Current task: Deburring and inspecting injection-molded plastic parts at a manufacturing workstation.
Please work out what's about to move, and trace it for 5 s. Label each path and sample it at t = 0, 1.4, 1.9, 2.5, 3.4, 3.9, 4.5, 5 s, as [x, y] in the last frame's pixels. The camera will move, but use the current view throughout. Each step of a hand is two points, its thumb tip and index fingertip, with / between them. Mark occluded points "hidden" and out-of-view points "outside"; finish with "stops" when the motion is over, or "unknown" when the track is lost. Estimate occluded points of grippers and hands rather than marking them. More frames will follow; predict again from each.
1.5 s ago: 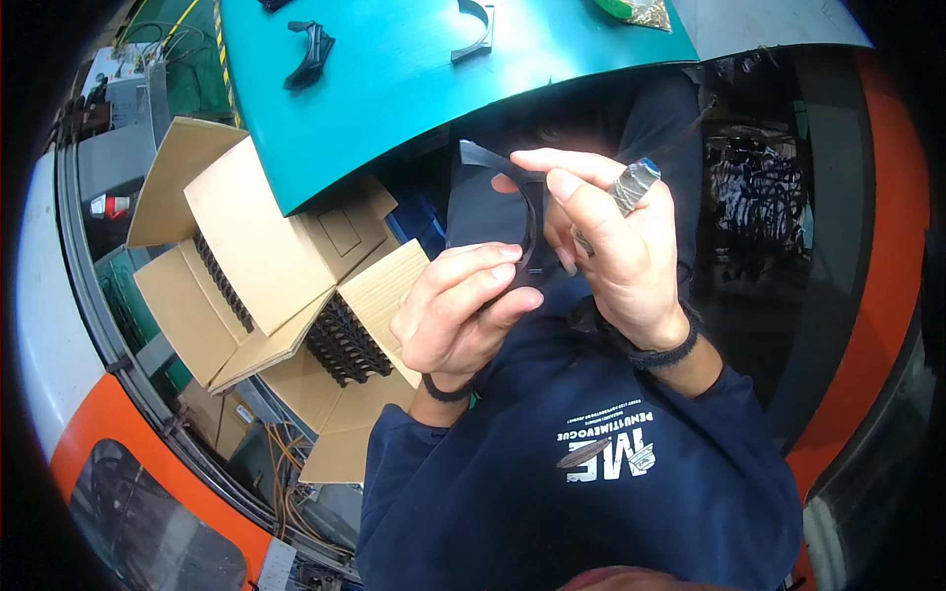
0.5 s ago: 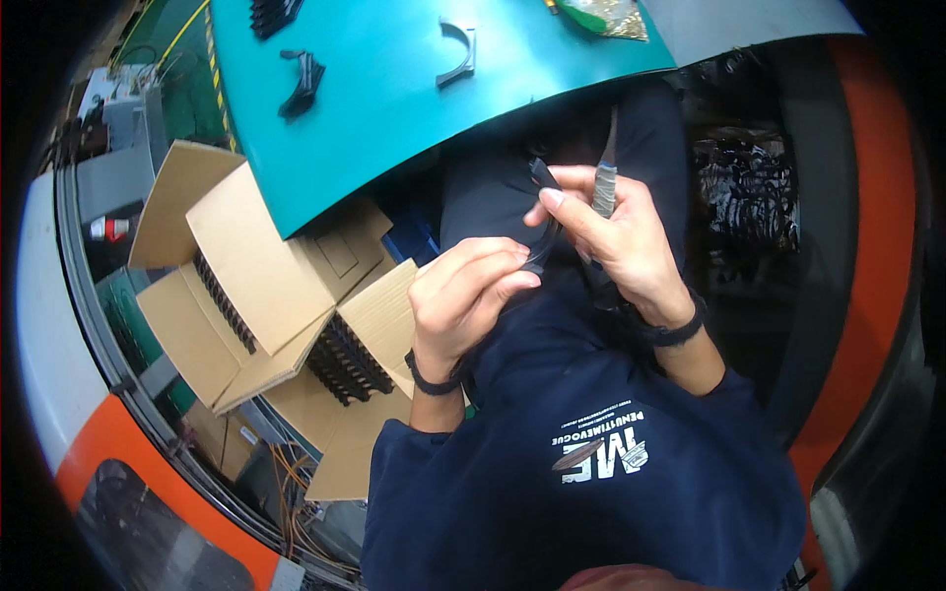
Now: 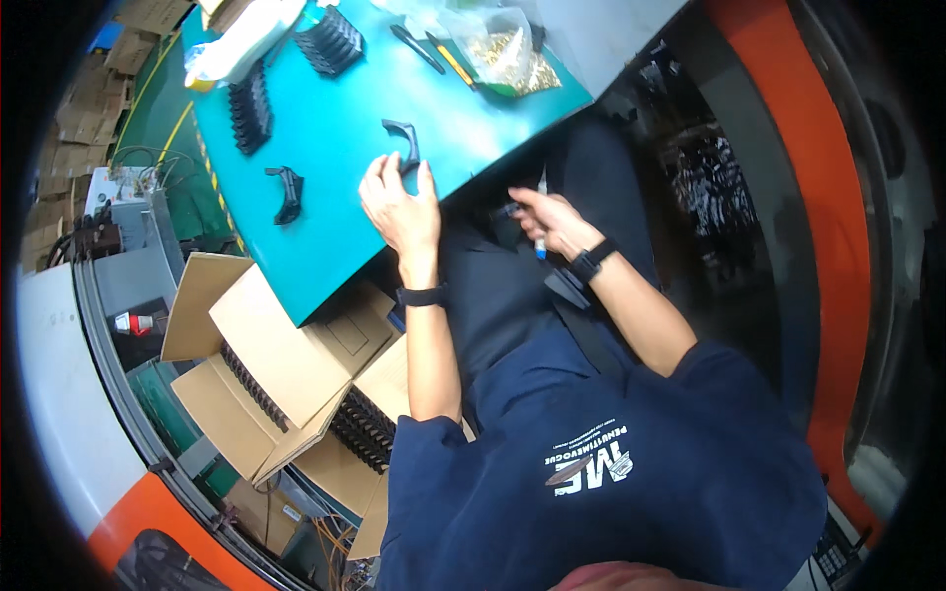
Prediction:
deburring knife with taped handle: [541, 219] [621, 237] [614, 241] [615, 256] [569, 268] [577, 233] [553, 243] [570, 249]
black curved plastic clamp: [409, 145] [528, 278] [506, 285] [496, 273] [480, 278] [512, 265] [500, 265] [510, 246]
left hand: [421, 168]/[394, 158] [536, 313]/[436, 235] [512, 309]/[437, 261] [488, 308]/[428, 267] [498, 291]/[461, 245] [474, 296]/[480, 267] [485, 297]/[469, 273] [483, 272]/[476, 257]
right hand: [510, 187]/[515, 201] [561, 286]/[555, 189] [558, 259]/[550, 184] [551, 264]/[539, 213] [520, 307]/[510, 280] [539, 241]/[525, 240] [535, 249]/[515, 252] [515, 266]/[512, 256]

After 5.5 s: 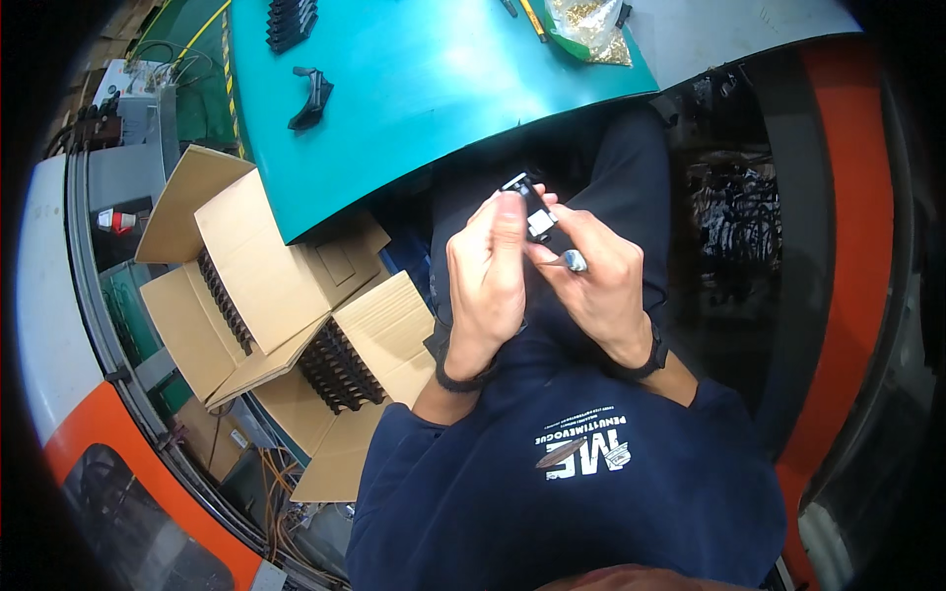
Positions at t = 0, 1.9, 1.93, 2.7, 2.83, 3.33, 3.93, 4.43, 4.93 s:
deburring knife with taped handle: [572, 260] [628, 224] [631, 221] [627, 205] [629, 198] [634, 207] [631, 210] [619, 201] [604, 195]
black curved plastic clamp: [532, 210] [488, 240] [487, 228] [441, 10] outside [450, 15] [446, 24] [455, 25] outside
left hand: [510, 194]/[543, 201] [513, 212]/[516, 234] [504, 201]/[513, 226] [454, 9]/[437, 30] outside/[437, 20] [467, 12]/[480, 51] [461, 20]/[476, 49] [454, 41]/[446, 30] outside
right hand: [531, 246]/[547, 206] [607, 232]/[637, 211] [614, 229]/[642, 211] [631, 207]/[643, 202] [634, 200]/[646, 196] [622, 205]/[632, 198] [620, 206]/[629, 201] [626, 201]/[631, 198] [617, 199]/[622, 196]

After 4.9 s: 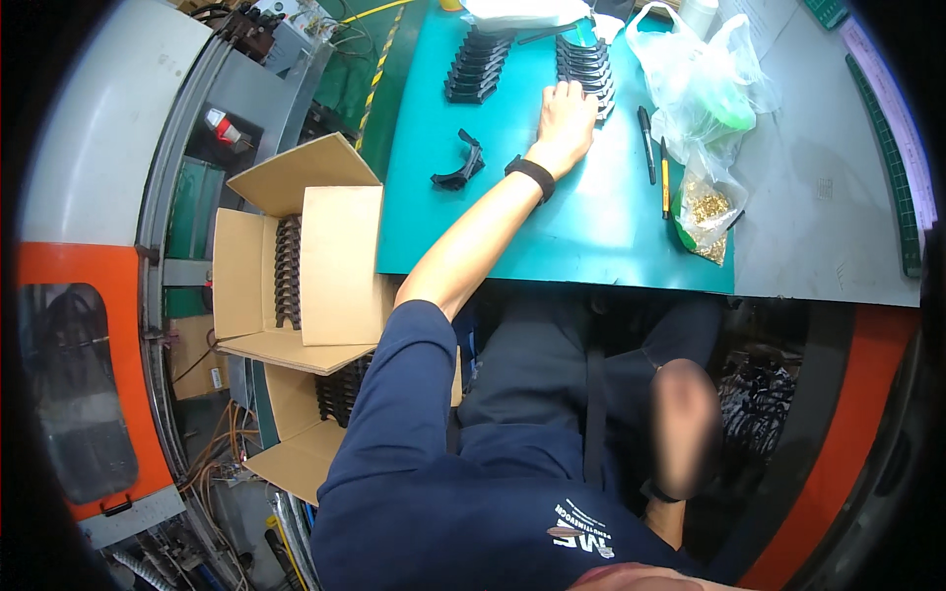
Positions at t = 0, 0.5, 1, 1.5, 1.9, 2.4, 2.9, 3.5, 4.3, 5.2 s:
deburring knife with taped handle: [655, 365] [640, 373] [663, 366] [681, 395] [680, 408] [672, 414] [636, 412] [654, 398] [663, 378] [615, 395]
black curved plastic clamp: [466, 165] [483, 159] [628, 355] [599, 397] [605, 392] [611, 384] [574, 367] [623, 375] [558, 384] [549, 387]
left hand: [592, 118]/[587, 109] [492, 171]/[478, 159] [596, 372]/[601, 361] [580, 413]/[574, 335] [568, 386]/[573, 346] [570, 388]/[571, 336] [579, 382]/[573, 324] [547, 412]/[573, 367] [554, 383]/[562, 371] [577, 388]/[571, 371]
right hand: [663, 373]/[668, 372] [634, 372]/[642, 364] [644, 355]/[639, 335] [673, 375]/[639, 348] [663, 390]/[642, 362] [644, 399]/[638, 367] [579, 411]/[596, 373] [628, 381]/[617, 369] [659, 377]/[644, 358] [605, 402]/[636, 363]

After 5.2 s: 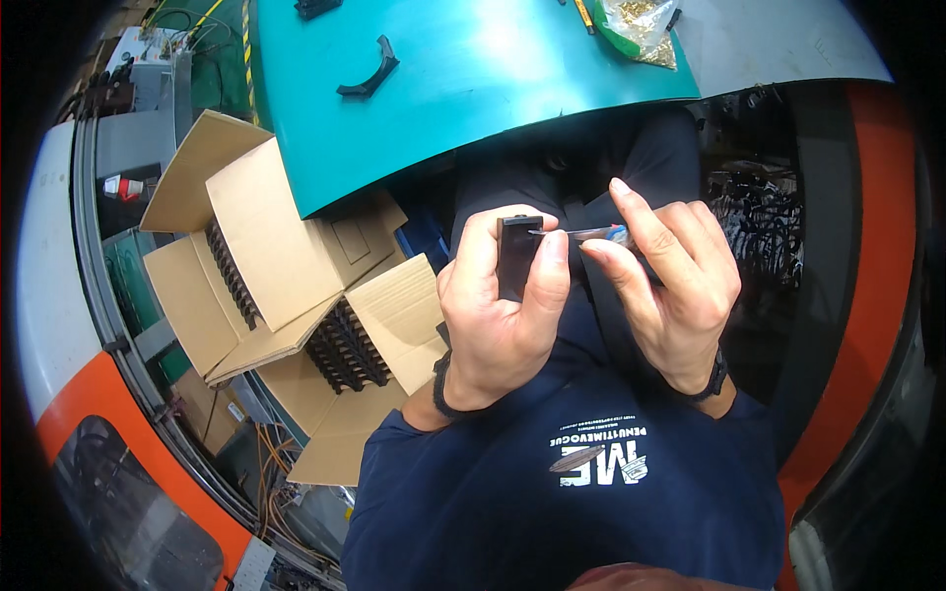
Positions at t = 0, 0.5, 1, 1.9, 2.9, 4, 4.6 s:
deburring knife with taped handle: [609, 233] [609, 233] [625, 226] [645, 216] [619, 202] [685, 254] [688, 252]
black curved plastic clamp: [519, 251] [520, 250] [520, 246] [321, 52] [318, 18] stops
black curved plastic clamp: [375, 75] [375, 75] [375, 75] [375, 75] [375, 75] [609, 255] [595, 247]
left hand: [556, 241]/[541, 222] [561, 239]/[539, 222] [563, 235]/[539, 221] [336, 59]/[318, 51] [365, 32]/[342, 30] [575, 288]/[548, 205] [565, 271]/[515, 168]

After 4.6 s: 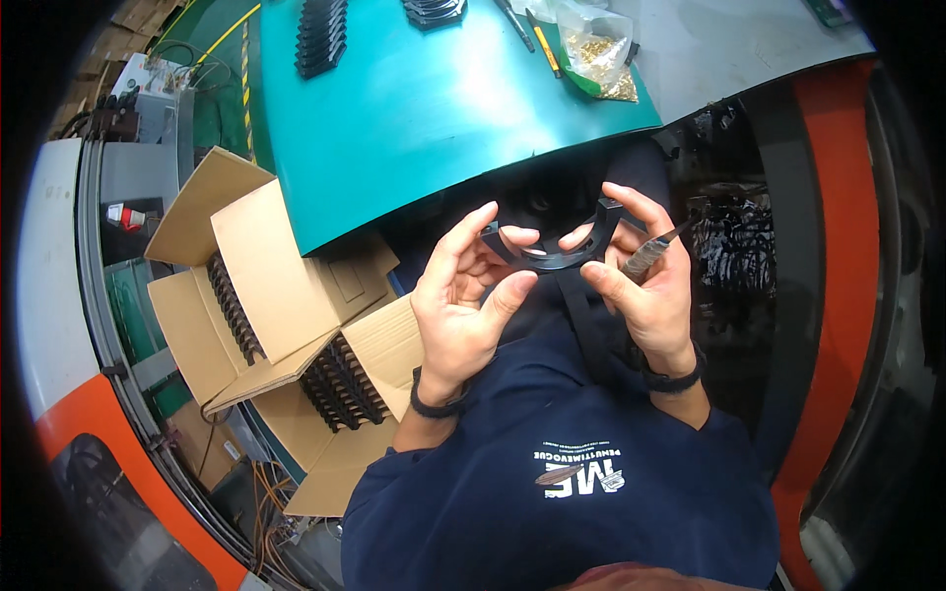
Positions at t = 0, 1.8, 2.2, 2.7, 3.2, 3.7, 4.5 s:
deburring knife with taped handle: [646, 257] [604, 211] [560, 260] [549, 254] [547, 254] [588, 222] [556, 190]
black curved plastic clamp: [559, 259] [481, 255] [504, 262] [502, 257] [499, 258] [396, 145] [332, 80]
left hand: [536, 283]/[488, 198] [500, 272]/[504, 254] [513, 276]/[510, 258] [506, 260]/[506, 265] [504, 258]/[506, 266] [450, 221]/[467, 259] [328, 85]/[319, 58]
right hand: [587, 263]/[604, 186] [600, 215]/[573, 208] [543, 274]/[569, 233] [533, 269]/[557, 237] [531, 267]/[554, 238] [584, 229]/[603, 212] [562, 193]/[570, 189]

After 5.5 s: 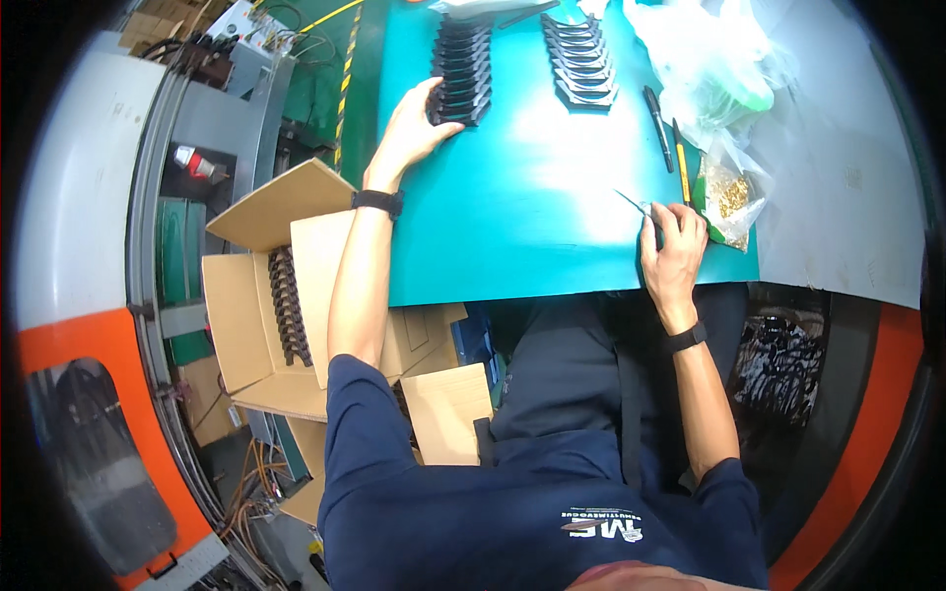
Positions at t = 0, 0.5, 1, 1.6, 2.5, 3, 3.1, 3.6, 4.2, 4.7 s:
deburring knife with taped handle: [650, 219] [653, 215] [648, 212] [649, 213] [668, 199] [659, 196] [664, 197] [693, 189] [669, 202] [646, 214]
nested stack of black plastic clamps: [461, 77] [461, 77] [461, 77] [465, 76] [263, 475] [314, 466] [311, 462] [342, 457] [329, 411] [462, 157]
left hand: [460, 127]/[439, 78] [468, 124]/[455, 83] [460, 126]/[461, 89] [458, 128]/[481, 62] [349, 454]/[245, 336] [294, 463]/[310, 441] [297, 459]/[315, 436] [345, 450]/[352, 438] [476, 415]/[295, 382] [486, 200]/[468, 119]
right hand: [650, 223]/[657, 206] [655, 218]/[661, 205] [654, 218]/[660, 204] [654, 221]/[661, 206] [664, 198]/[670, 184] [654, 195]/[659, 181] [658, 195]/[664, 180] [683, 187]/[686, 171] [676, 192]/[682, 173] [649, 215]/[654, 201]

